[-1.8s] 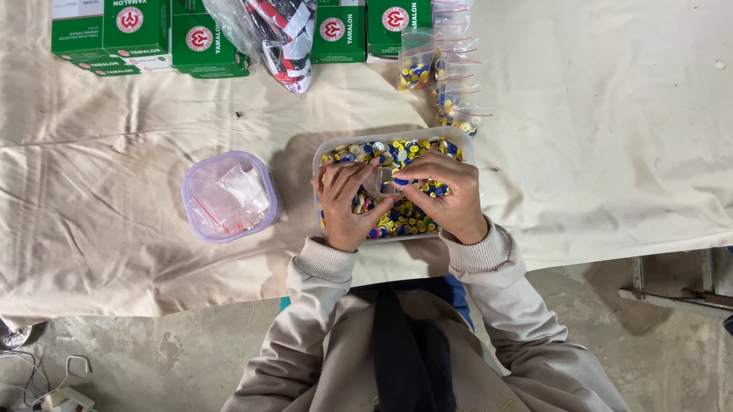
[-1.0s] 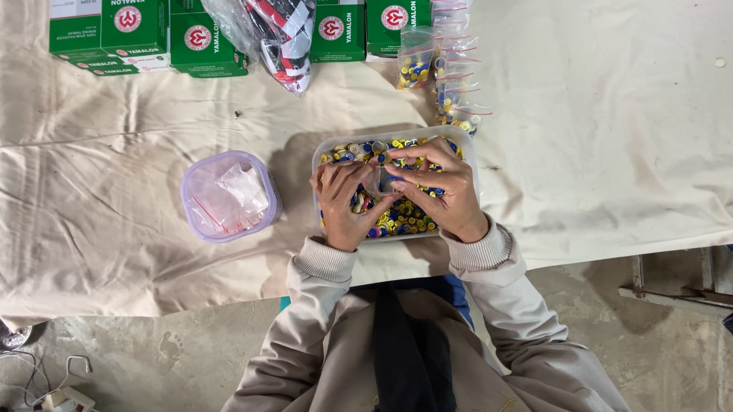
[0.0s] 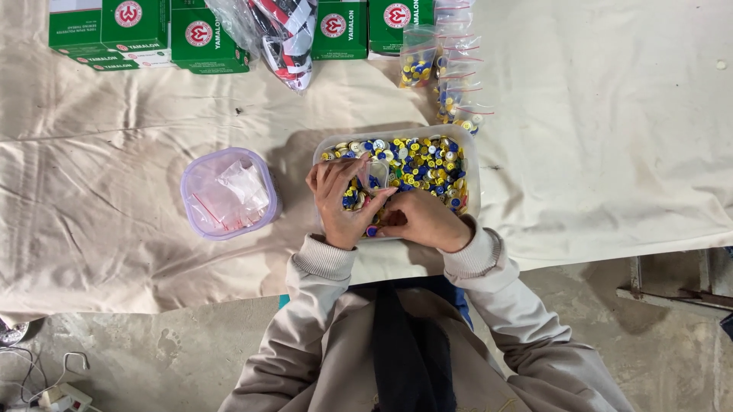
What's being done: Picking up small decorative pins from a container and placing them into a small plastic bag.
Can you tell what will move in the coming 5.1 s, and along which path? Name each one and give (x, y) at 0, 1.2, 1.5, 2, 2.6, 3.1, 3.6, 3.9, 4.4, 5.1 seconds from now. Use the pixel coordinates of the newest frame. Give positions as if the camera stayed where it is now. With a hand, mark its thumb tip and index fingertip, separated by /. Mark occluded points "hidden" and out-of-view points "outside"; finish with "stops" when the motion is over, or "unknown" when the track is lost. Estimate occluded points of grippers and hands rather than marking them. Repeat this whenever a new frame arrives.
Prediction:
pale yellow button: hidden hidden hidden hidden hidden (411, 173) (397, 173) (399, 172) (387, 168) hidden
right hand: (377, 229)/(384, 226) (393, 173)/(393, 162) (390, 174)/(389, 163) (404, 166)/(404, 167) (393, 189)/(396, 190) (414, 177)/(412, 169) (400, 180)/(395, 172) (400, 179)/(396, 169) (386, 171)/(386, 159) (405, 159)/(404, 157)

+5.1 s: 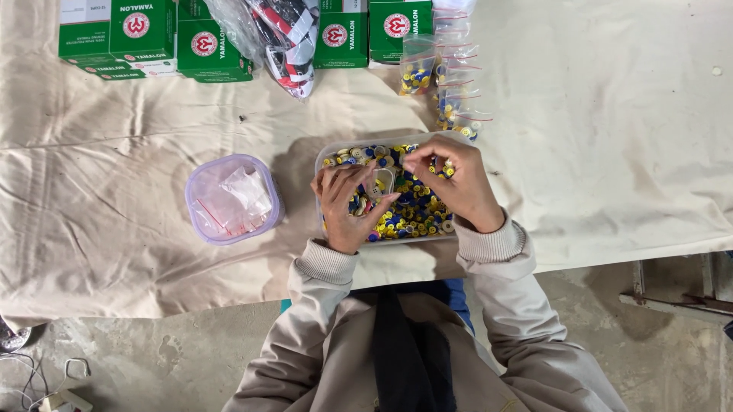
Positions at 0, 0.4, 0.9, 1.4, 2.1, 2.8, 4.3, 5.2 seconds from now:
white button: hidden hidden (415, 180) (392, 177) (383, 182) (383, 182) hidden hidden
right hand: (405, 164)/(405, 161) (405, 202)/(405, 197) (411, 184)/(408, 178) (394, 179)/(385, 168) (405, 192)/(407, 195) (414, 184)/(411, 180) (415, 184)/(411, 181) (407, 213)/(404, 213)

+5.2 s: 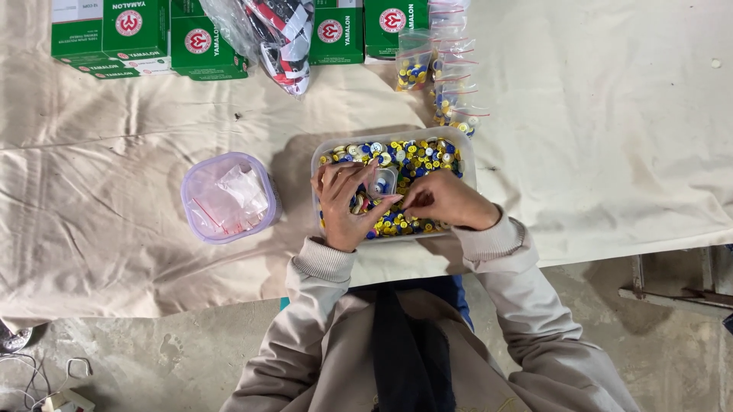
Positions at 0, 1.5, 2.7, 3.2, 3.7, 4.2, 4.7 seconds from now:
blue button: hidden hidden hidden (415, 180) (405, 187) (403, 182) (394, 177)
right hand: (403, 210)/(401, 209) (382, 170)/(377, 167) (391, 210)/(398, 207) (420, 185)/(413, 178) (406, 194)/(400, 187) (405, 188)/(398, 177) (397, 183)/(392, 172)

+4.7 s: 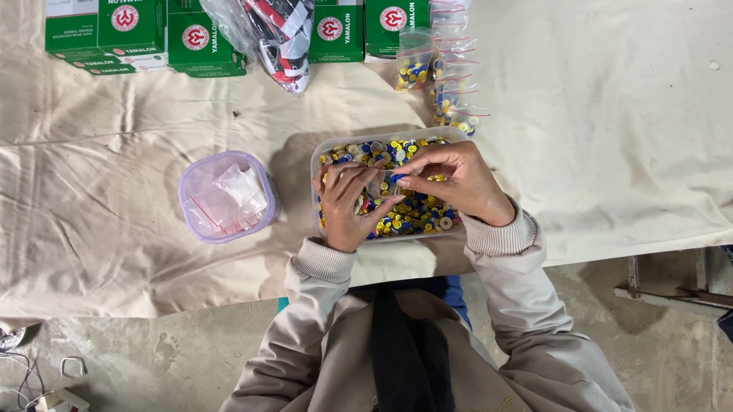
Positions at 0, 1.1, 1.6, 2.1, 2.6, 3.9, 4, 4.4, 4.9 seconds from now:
yellow button: hidden hidden hidden hidden (412, 170) (398, 176) (399, 176) (393, 174) hidden
right hand: (399, 184)/(394, 172) (390, 185)/(388, 166) (406, 191)/(404, 196) (393, 224)/(397, 220) (407, 181)/(407, 166) (396, 182)/(388, 172) (395, 181)/(387, 172) (385, 180)/(380, 167) (387, 190)/(390, 187)

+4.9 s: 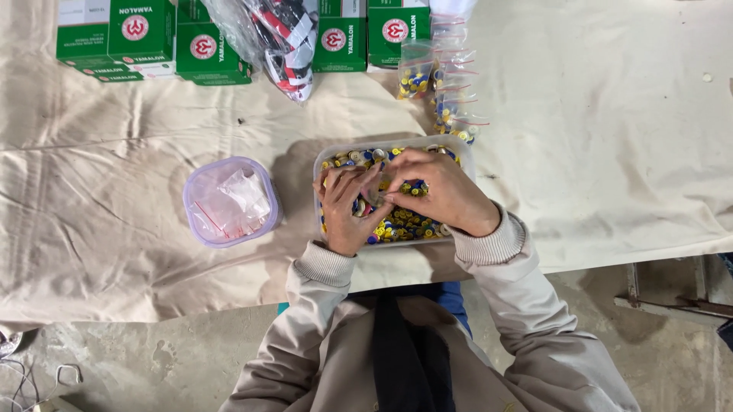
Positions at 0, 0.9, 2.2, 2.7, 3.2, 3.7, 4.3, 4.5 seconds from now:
clear zip bag with buttons: (377, 190) (400, 150) (407, 126) (417, 82) stops
empty clear zip bag: hidden hidden hidden hidden hidden (220, 186) (378, 199) (392, 203)
left hand: (392, 191)/(378, 166) (406, 136)/(407, 127) (416, 125)/(393, 92) (237, 138)/(180, 103) (222, 213)/(201, 194) (196, 198)/(197, 193) (362, 222)/(363, 216) (371, 224)/(379, 229)
right hand: (388, 195)/(391, 192) (411, 129)/(409, 125) (403, 128)/(401, 106) (421, 80)/(420, 81) (428, 78)/(423, 79) (430, 67)/(438, 45) (380, 202)/(388, 156) (397, 202)/(411, 156)

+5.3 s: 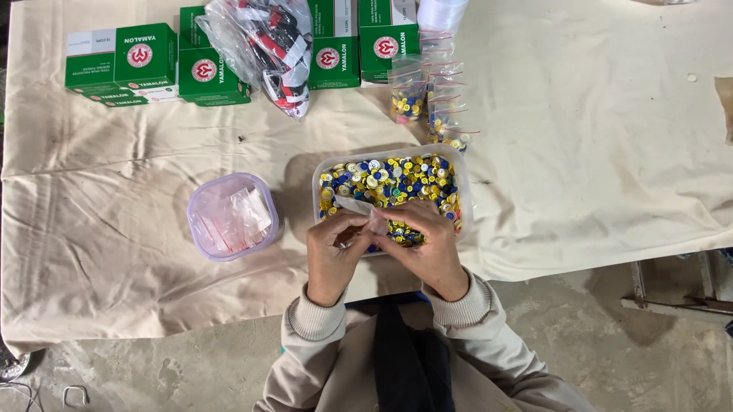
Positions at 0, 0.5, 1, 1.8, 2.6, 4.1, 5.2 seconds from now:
empty clear zip bag: (362, 212) (369, 214) (362, 215) (381, 215) (385, 236) (392, 215) (380, 204)
left hand: (375, 224)/(374, 225) (372, 223)/(374, 228) (376, 230)/(376, 236) (326, 217)/(320, 186) (398, 240)/(391, 208) (417, 245)/(394, 210) (393, 211)/(371, 182)
right hand: (372, 235)/(375, 212) (390, 224)/(387, 216) (393, 214)/(383, 217) (415, 214)/(413, 224) (400, 234)/(398, 222) (398, 220)/(408, 210) (402, 226)/(400, 223)

